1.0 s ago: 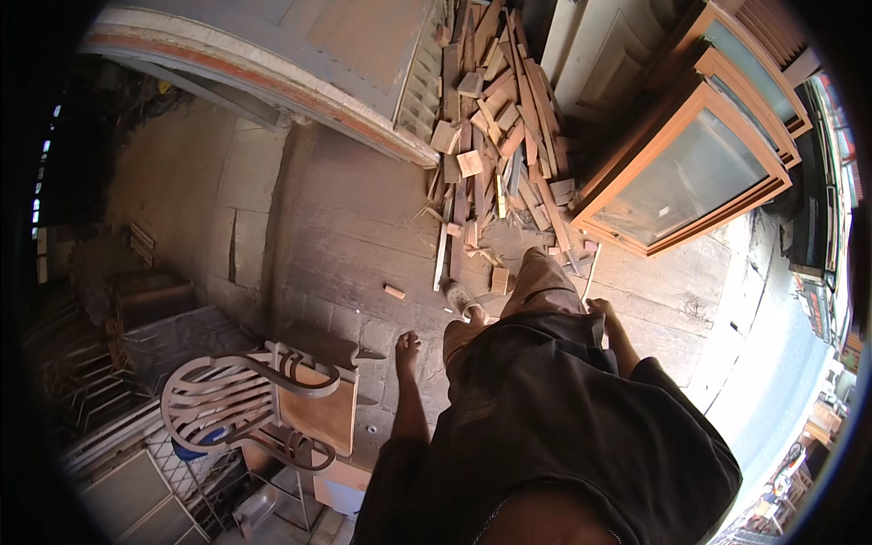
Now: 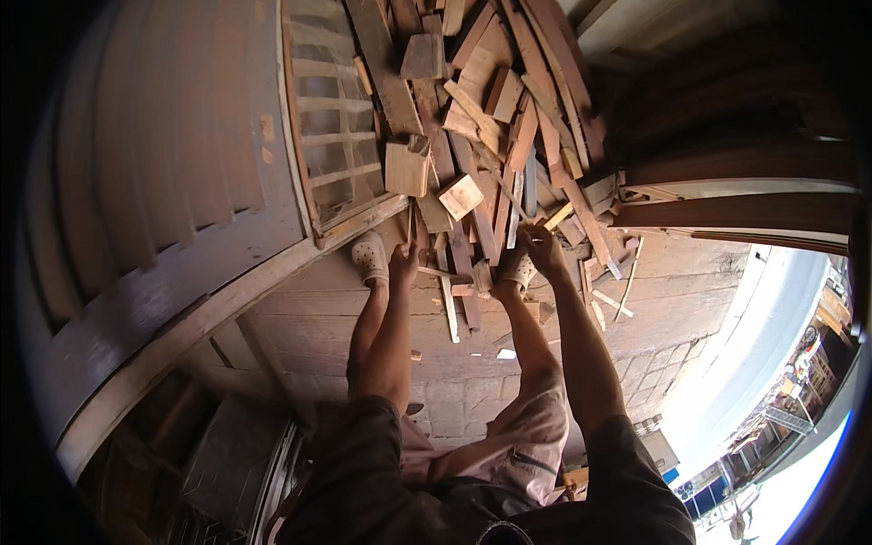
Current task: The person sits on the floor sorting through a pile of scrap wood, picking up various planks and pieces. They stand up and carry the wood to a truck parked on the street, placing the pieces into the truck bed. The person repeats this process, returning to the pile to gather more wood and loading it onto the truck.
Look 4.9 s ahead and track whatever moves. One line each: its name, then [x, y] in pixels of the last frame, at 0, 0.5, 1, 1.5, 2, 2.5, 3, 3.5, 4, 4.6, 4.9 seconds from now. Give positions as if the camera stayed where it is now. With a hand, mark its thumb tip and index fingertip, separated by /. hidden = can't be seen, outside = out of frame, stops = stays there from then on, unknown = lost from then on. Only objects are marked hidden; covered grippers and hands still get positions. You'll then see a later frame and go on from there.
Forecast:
square light wood block: [461, 196] [444, 203] [455, 226] [455, 247] [468, 312] [435, 279] [461, 310] [425, 172] [414, 57] [416, 54] [431, 55]
wide rough brown plank: [390, 82] [428, 217] [417, 164] [406, 149] [391, 145] [371, 147] [350, 173] [389, 56] [415, 76] [416, 84] [446, 87]
narrow dark reddish plank: [436, 136] [436, 136] [452, 167] [459, 170] [477, 164] [402, 154] [409, 153] [432, 42] [438, 101] hidden hidden
dark grey wood block: [422, 57] hidden hidden hidden hidden hidden hidden hidden hidden [377, 63] [413, 57]
left hand: [416, 245]/[407, 251] [422, 199]/[413, 204] [440, 238]/[430, 224] [420, 238]/[424, 230] [436, 273]/[428, 259] [405, 285]/[424, 276] [477, 319]/[456, 303] [432, 173]/[427, 164] [376, 42]/[364, 50] [388, 49]/[368, 48] [409, 45]/[381, 52]
right hand: [515, 235]/[523, 233] [455, 188]/[464, 203] [459, 212]/[462, 225] [460, 232]/[457, 242] [468, 299]/[489, 293] [446, 283]/[474, 269] [478, 305]/[483, 291] [443, 168]/[457, 156] [412, 40]/[417, 51] [427, 31]/[400, 36] [432, 32]/[401, 42]

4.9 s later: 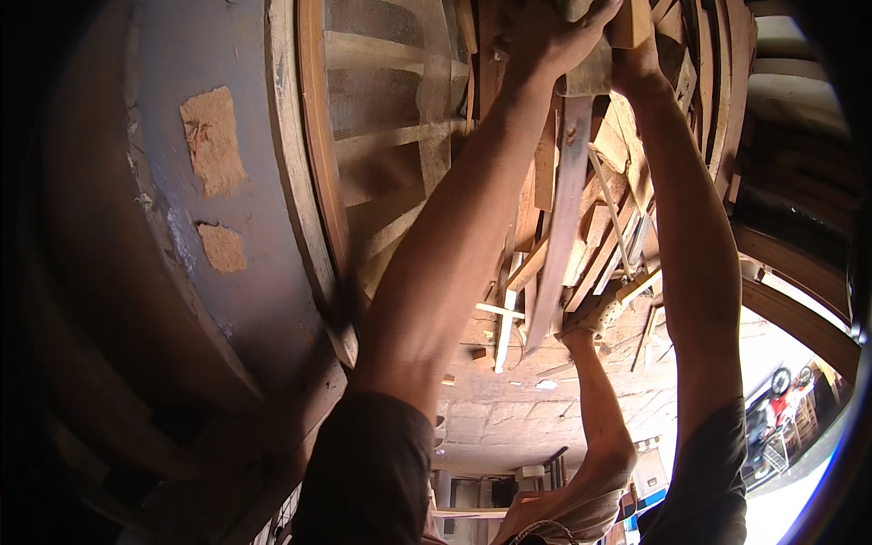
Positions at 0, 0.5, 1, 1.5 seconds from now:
square light wood block: [629, 22] [594, 23] [610, 37] [662, 178]
wide rough brown plank: [589, 68] [547, 60] [569, 89] [621, 81]
dark grey wood block: [572, 8] [552, 19] [532, 31] [620, 164]
left hand: outside outside [583, 22]/[531, 14] [652, 198]/[595, 148]
right hand: outside outside [642, 18]/[584, 18] [675, 173]/[634, 151]

